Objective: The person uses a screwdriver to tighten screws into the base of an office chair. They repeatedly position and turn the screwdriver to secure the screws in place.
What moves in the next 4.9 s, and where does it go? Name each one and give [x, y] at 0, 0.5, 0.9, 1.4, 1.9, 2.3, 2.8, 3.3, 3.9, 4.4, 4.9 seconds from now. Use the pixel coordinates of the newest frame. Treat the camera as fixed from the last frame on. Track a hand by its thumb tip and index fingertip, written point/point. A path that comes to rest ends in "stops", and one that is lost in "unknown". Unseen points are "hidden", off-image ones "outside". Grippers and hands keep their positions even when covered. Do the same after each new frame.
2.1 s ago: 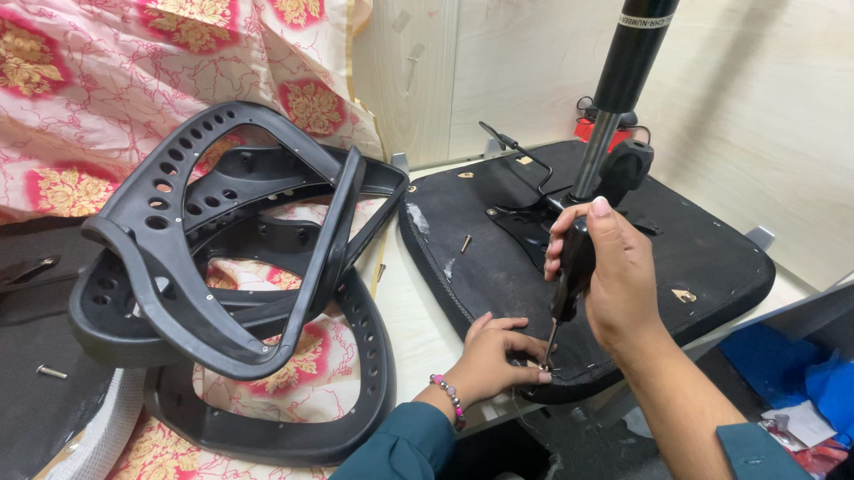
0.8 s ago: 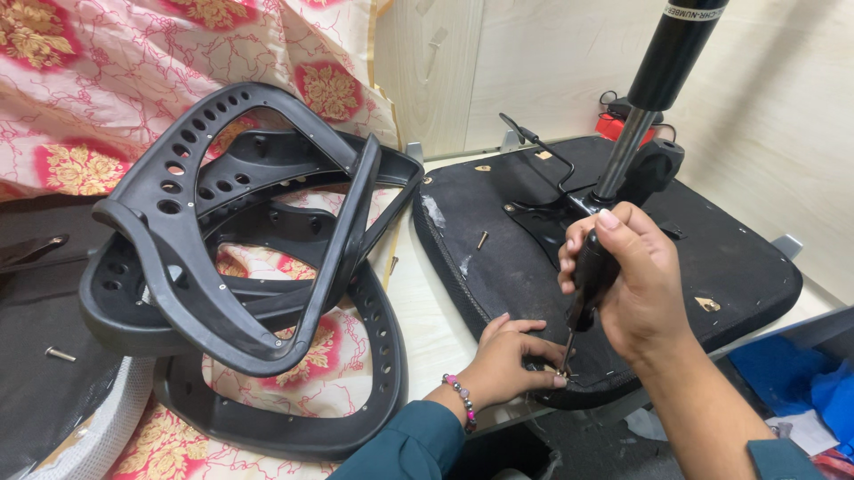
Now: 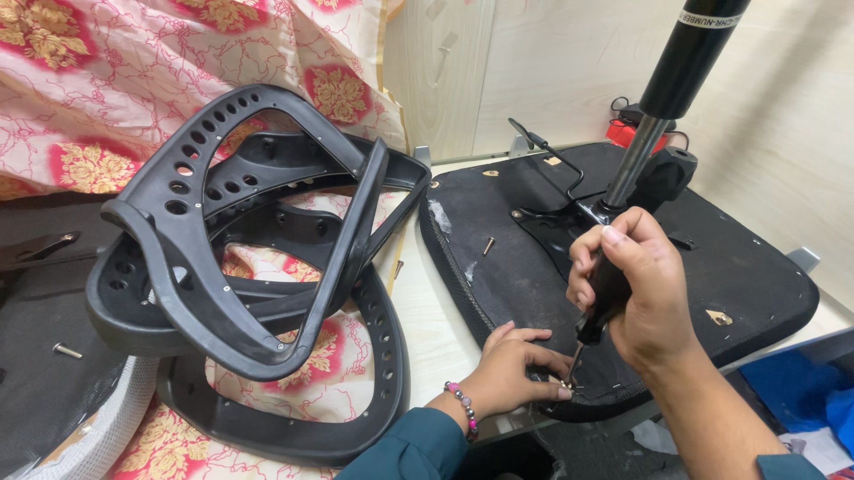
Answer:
black-handled screwdriver: [596, 312] [602, 308] [615, 316] [600, 303] [606, 305] [598, 315] [593, 320] [588, 327] [532, 428] [513, 421] [581, 301]
left hand: [568, 398]/[563, 386] [568, 398]/[565, 387] [570, 396]/[573, 381] [575, 399]/[570, 387] [573, 396]/[570, 386] [573, 399]/[572, 388] [573, 397]/[571, 390] [574, 397]/[571, 388] [555, 381]/[555, 379] [550, 312]/[548, 279] [548, 325]/[556, 314]
right hand: [612, 231]/[612, 248] [629, 219]/[606, 259] [640, 218]/[623, 272] [608, 220]/[607, 246] [619, 214]/[621, 264] [597, 244]/[602, 257] [635, 235]/[585, 258] [626, 251]/[596, 264] [578, 312]/[563, 364] [534, 277]/[523, 318] [576, 302]/[565, 308]

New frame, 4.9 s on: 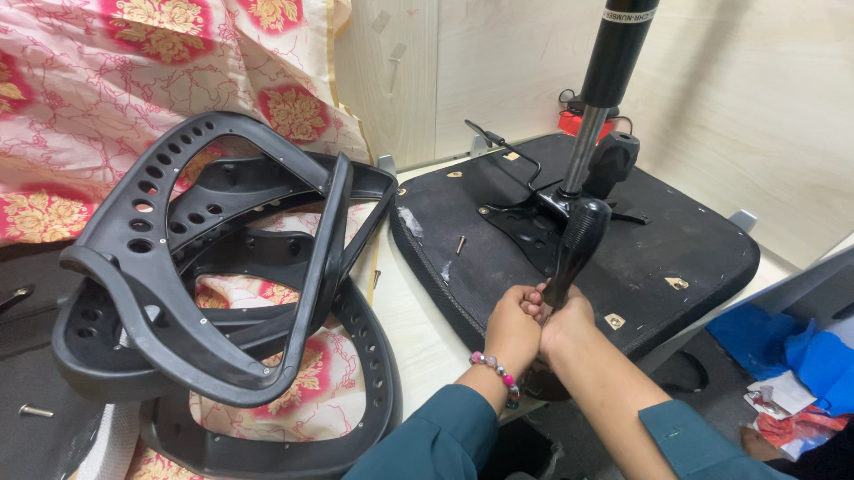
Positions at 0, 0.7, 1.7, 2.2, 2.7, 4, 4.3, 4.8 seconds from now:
black-handled screwdriver: [560, 280] [594, 253] [614, 259] [602, 278] [589, 272] [593, 302] [579, 297] [594, 296]
left hand: [533, 306]/[539, 296] [550, 363]/[549, 346] [565, 374]/[557, 363] [567, 371]/[557, 360] [568, 371]/[553, 358] [567, 377]/[563, 359] [566, 373]/[550, 361] [577, 375]/[546, 362]
right hand: [556, 281]/[546, 289] [593, 237]/[578, 256] [599, 261]/[596, 252] [584, 293]/[584, 274] [569, 294]/[570, 269] [582, 323]/[574, 279] [556, 310]/[565, 272] [563, 304]/[583, 297]

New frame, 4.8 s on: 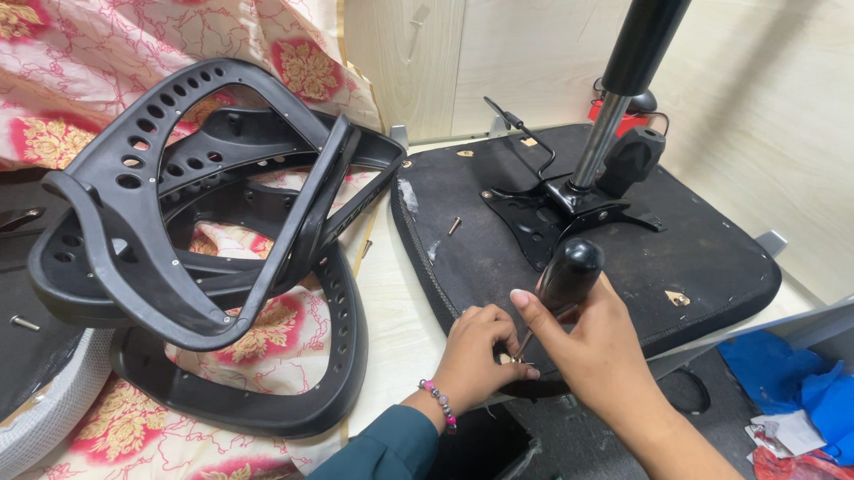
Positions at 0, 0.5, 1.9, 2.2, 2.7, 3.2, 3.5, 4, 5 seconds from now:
black-handled screwdriver: [555, 299] [531, 298] [644, 278] [681, 282] [703, 317] [682, 314] [673, 312] [668, 340] [648, 354]
left hand: [535, 378]/[505, 359] [527, 378]/[518, 359] [511, 377]/[520, 357] [532, 369]/[515, 363] [509, 353]/[525, 355] [497, 354]/[524, 357] [525, 360]/[515, 355] [542, 371]/[526, 345] [520, 371]/[530, 359]
right hand: [520, 302]/[545, 297] [511, 321]/[520, 259] [623, 258]/[642, 262] [673, 250]/[679, 258] [689, 289]/[701, 289] [659, 298]/[676, 281] [648, 305]/[667, 279] [653, 328]/[666, 304] [622, 343]/[640, 322]

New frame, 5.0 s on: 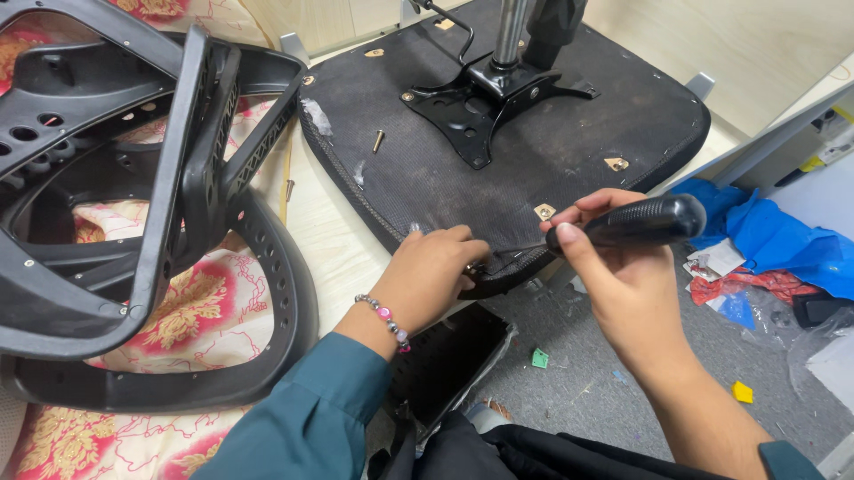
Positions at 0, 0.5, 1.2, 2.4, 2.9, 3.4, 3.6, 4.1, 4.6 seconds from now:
black-handled screwdriver: [592, 235] [584, 214] [576, 228] [454, 215] stops
small metal screw: [472, 272] [474, 270] [476, 267] [468, 269] [462, 268] [453, 282] stops
left hand: [472, 282]/[480, 269] [484, 265]/[464, 260] [470, 267]/[470, 265] [478, 283]/[461, 274] [478, 283]/[459, 262] [453, 268]/[465, 231] [462, 290]/[482, 220] [477, 323]/[489, 234] [479, 317]/[477, 249]
right hand: [565, 230]/[581, 203] [546, 220]/[555, 210] [525, 213]/[510, 230] [464, 228]/[457, 203] [465, 258]/[490, 273] [458, 277]/[477, 273] [465, 278]/[466, 275] [454, 266]/[472, 265] [461, 278]/[488, 273]

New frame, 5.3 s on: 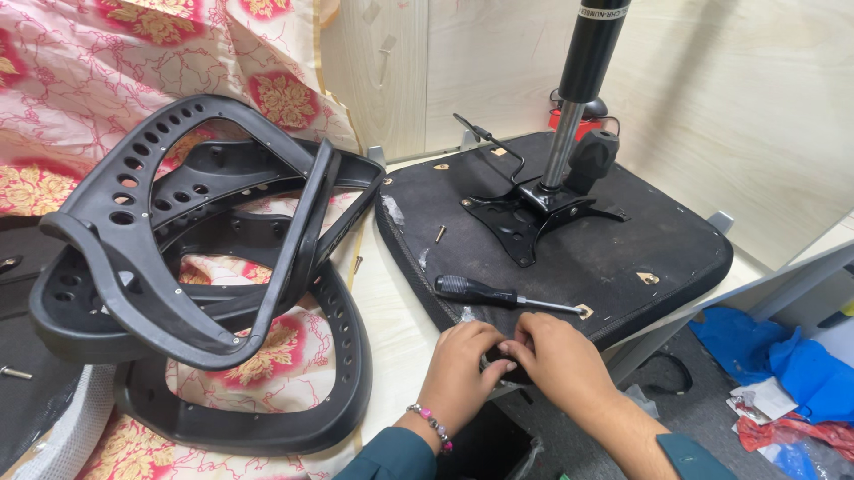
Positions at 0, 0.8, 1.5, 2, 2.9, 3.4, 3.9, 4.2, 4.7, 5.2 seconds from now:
small metal screw: [504, 352] [518, 346] stops
left hand: [510, 366]/[502, 347] [520, 347]/[512, 346] [515, 338]/[516, 335] [528, 363]/[526, 340] [515, 352]/[522, 339] [523, 362]/[527, 344] [525, 355]/[518, 348] [544, 346]/[516, 342] [530, 353]/[521, 347] [529, 348]/[510, 347]
right hand: [501, 345]/[525, 348] [523, 345]/[523, 337] [541, 331]/[533, 318] [531, 318]/[527, 291] stops

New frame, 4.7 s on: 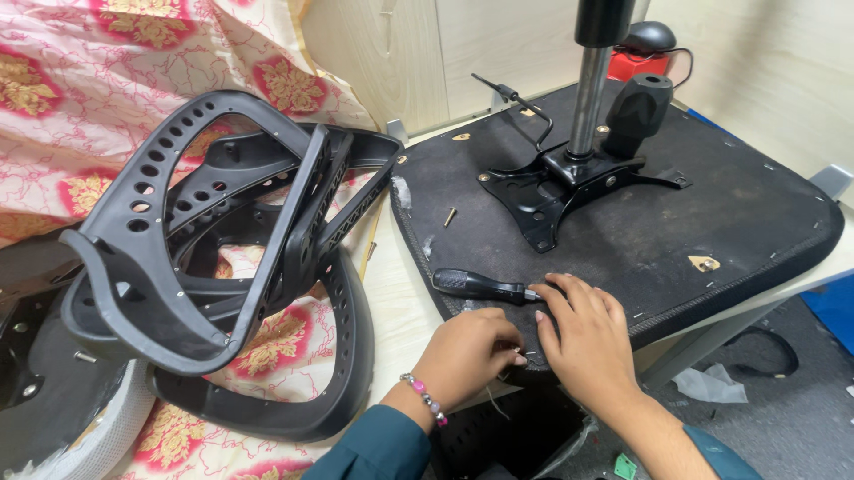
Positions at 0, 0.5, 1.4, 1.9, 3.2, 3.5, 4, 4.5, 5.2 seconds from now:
left hand: [525, 359]/[518, 351] [526, 353]/[505, 351] [525, 360]/[511, 352] [524, 334]/[510, 347] [509, 361]/[517, 358] [520, 362]/[514, 353] [530, 354]/[514, 351] [519, 362]/[529, 350] [529, 384]/[533, 360]

